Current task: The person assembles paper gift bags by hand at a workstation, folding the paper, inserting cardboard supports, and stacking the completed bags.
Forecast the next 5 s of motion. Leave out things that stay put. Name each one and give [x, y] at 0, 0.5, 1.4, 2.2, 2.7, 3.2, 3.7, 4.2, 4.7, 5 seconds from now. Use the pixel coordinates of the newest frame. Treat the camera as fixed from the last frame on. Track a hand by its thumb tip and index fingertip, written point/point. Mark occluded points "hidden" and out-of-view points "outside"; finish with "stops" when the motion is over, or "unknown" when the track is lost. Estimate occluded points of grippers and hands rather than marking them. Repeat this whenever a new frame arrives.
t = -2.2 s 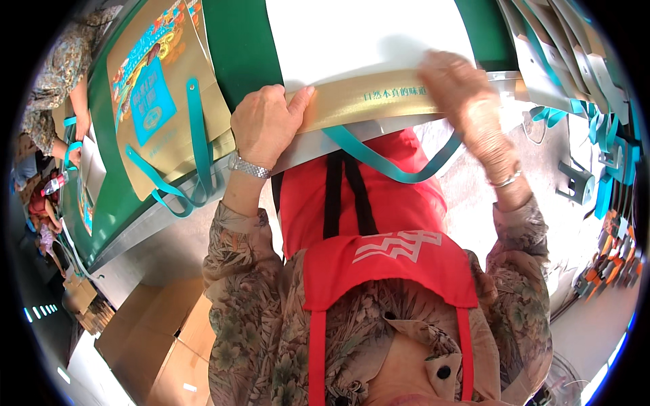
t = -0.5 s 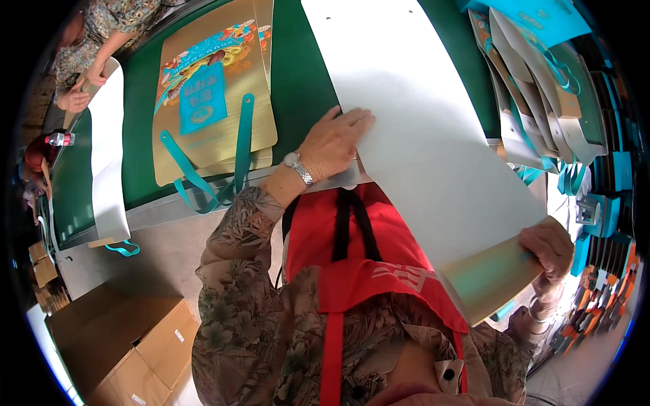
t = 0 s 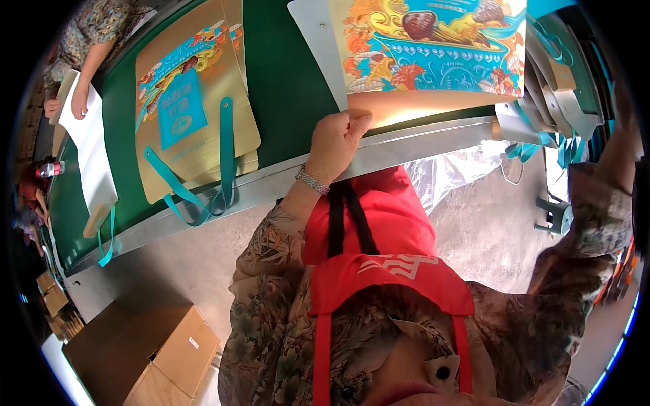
gold paper gift bag with teal handles: [432, 56] [392, 53] [373, 44] outside outside outside [336, 42] [364, 50] [367, 45] [383, 23]
left hand: [371, 118]/[361, 128] [361, 109]/[348, 122] [390, 123]/[371, 82] [324, 59]/[328, 46] [288, 121]/[296, 85] [286, 101]/[339, 92] [391, 111]/[405, 123] [396, 124]/[377, 89] [387, 121]/[377, 88] [270, 52]/[241, 38]
right hand: [516, 155]/[519, 82] [389, 103]/[381, 65] [422, 68]/[442, 45] [516, 37]/[480, 10] unknown

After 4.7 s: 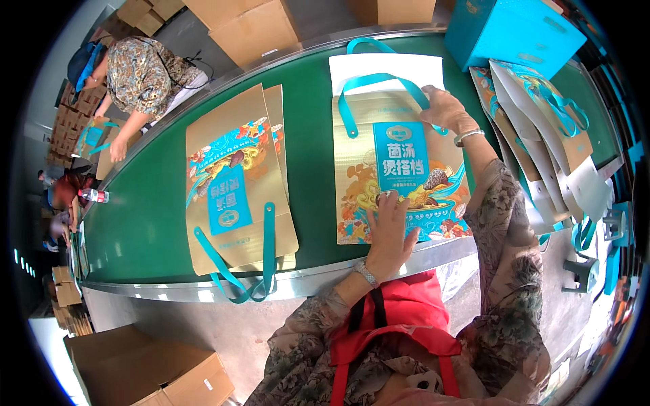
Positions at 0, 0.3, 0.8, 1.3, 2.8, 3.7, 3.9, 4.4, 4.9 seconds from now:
gold paper gift bag with teal handles: [398, 152] [408, 157] [424, 303] [391, 321] [474, 330] [435, 293] [423, 302] [393, 304] [394, 306]
left hand: [413, 230]/[405, 199] [311, 180]/[285, 159] [286, 210]/[237, 131] [305, 301]/[256, 262] [440, 326]/[439, 333] [416, 279]/[350, 276] [390, 288]/[342, 278] [375, 360]/[402, 309] [390, 343]/[404, 321]
right hand: [424, 111]/[421, 96] [460, 153]/[458, 131] [513, 300]/[562, 277] [419, 339]/[470, 267] [536, 307]/[559, 298] [503, 284]/[515, 262] [448, 306]/[468, 279] [402, 331]/[426, 312] [395, 321]/[412, 318]

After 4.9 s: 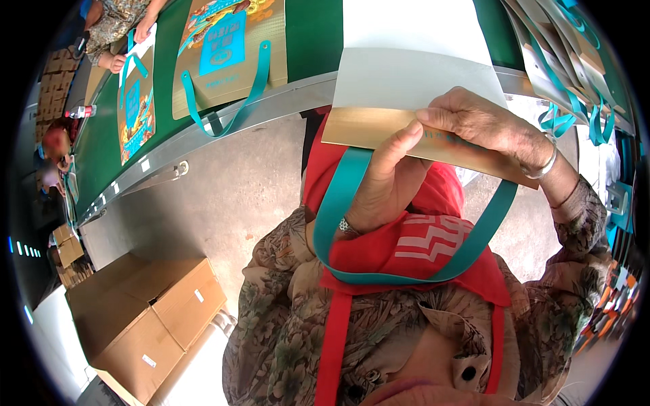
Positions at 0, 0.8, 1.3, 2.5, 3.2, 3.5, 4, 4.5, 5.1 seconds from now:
gold paper gift bag with teal handles: [411, 86] [419, 81] [435, 72] [429, 64] [434, 43] [427, 24] [416, 3] outside outside
left hand: [410, 127]/[426, 104] [398, 155]/[407, 114] [337, 126]/[359, 60] [353, 105]/[369, 86] [357, 85]/[359, 64] [357, 76]/[362, 58] [391, 79]/[405, 62] [427, 80]/[423, 61] [405, 32]/outside
right hand: [413, 111]/[432, 131] [449, 164]/[436, 132] [460, 148]/[456, 124] [524, 141]/[527, 116] [529, 142]/[544, 100] [534, 125]/[535, 107] [504, 109]/[505, 97] [449, 85]/[442, 55] unknown

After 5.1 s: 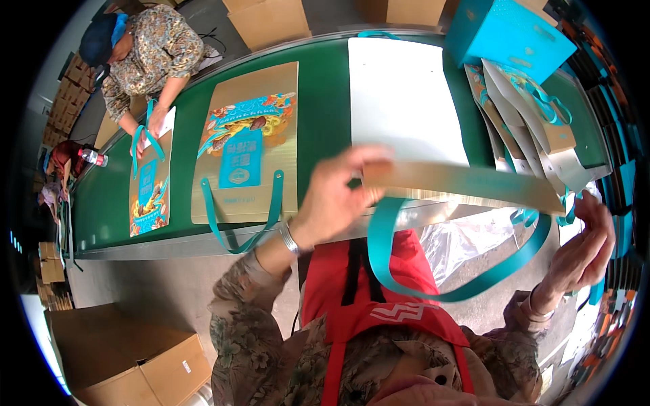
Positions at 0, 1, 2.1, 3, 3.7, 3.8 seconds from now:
gold paper gift bag with teal handles: [416, 137] [403, 122] [518, 109] [542, 133] stops
gold paper gift bag with teal handles: [246, 147] [246, 147] [246, 147] [246, 147] [264, 140] [264, 140]
left hand: [387, 181]/[388, 151] [332, 140]/[309, 135] [353, 211]/[367, 173] [349, 199]/[344, 177] [236, 192]/[207, 176] [235, 199]/[208, 185]
right hand: [589, 234]/[589, 195] [431, 181]/[426, 155] [599, 196]/[601, 182] [392, 201]/[394, 189] [410, 194]/[413, 189] [410, 194]/[412, 188]

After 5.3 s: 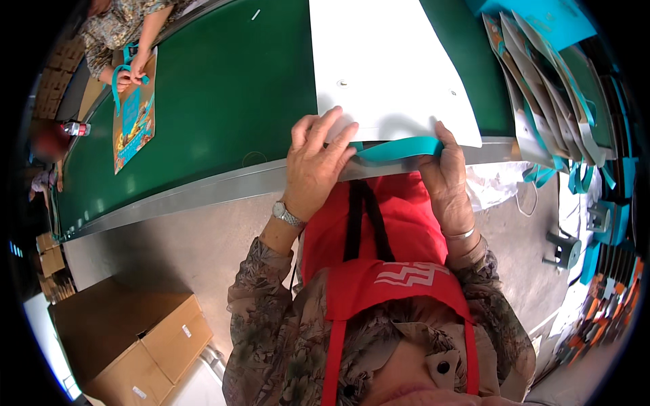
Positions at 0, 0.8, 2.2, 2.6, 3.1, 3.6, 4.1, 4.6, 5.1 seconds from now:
gold paper gift bag with teal handles: [386, 71] [402, 111] [397, 100] [397, 88] [387, 64] [383, 67] [371, 63] [378, 100] [391, 87]
left hand: [349, 154]/[353, 127] [354, 166]/[353, 159] [389, 194]/[400, 152] [389, 194]/[398, 152] [390, 183]/[387, 142] [376, 153]/[373, 148] [374, 139]/[369, 132] [370, 194]/[367, 187] [389, 190]/[390, 178]
right hand: [439, 122]/[429, 119] [419, 168]/[420, 159] [439, 145]/[454, 114] [414, 165]/[427, 130] [428, 133]/[426, 117] [406, 161]/[405, 116] [411, 134]/[403, 124] [424, 183]/[418, 179] [427, 191]/[425, 152]

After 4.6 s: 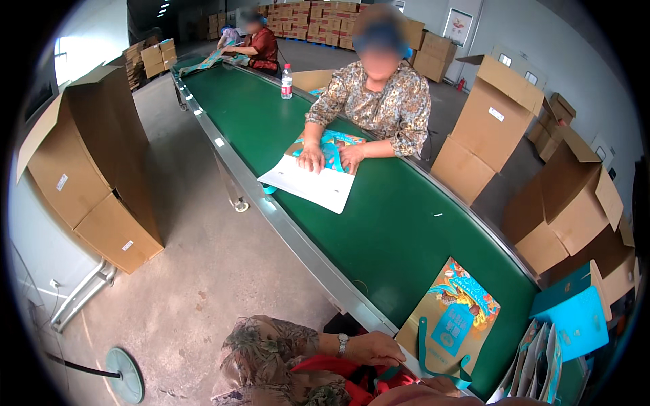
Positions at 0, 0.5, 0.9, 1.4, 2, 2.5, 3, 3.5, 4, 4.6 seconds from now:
gold paper gift bag with teal handles: [450, 327] [456, 326] [452, 313] [446, 306] [449, 320] [459, 315] [454, 316] [447, 326] stops
left hand: [399, 365]/[399, 361] [402, 373]/[407, 368] [387, 368]/[397, 362] [383, 363]/[394, 359] [410, 326]/[403, 331] [401, 321]/[398, 329] [398, 316]/[390, 324] [412, 315]/[398, 325] [409, 308]/[392, 317] [421, 359]/[433, 333]
right hand: [423, 384]/[423, 379] [417, 390]/[434, 371] [423, 370]/[431, 354] [424, 354]/[451, 331] [468, 325]/[489, 301] [507, 326]/[511, 316] unknown

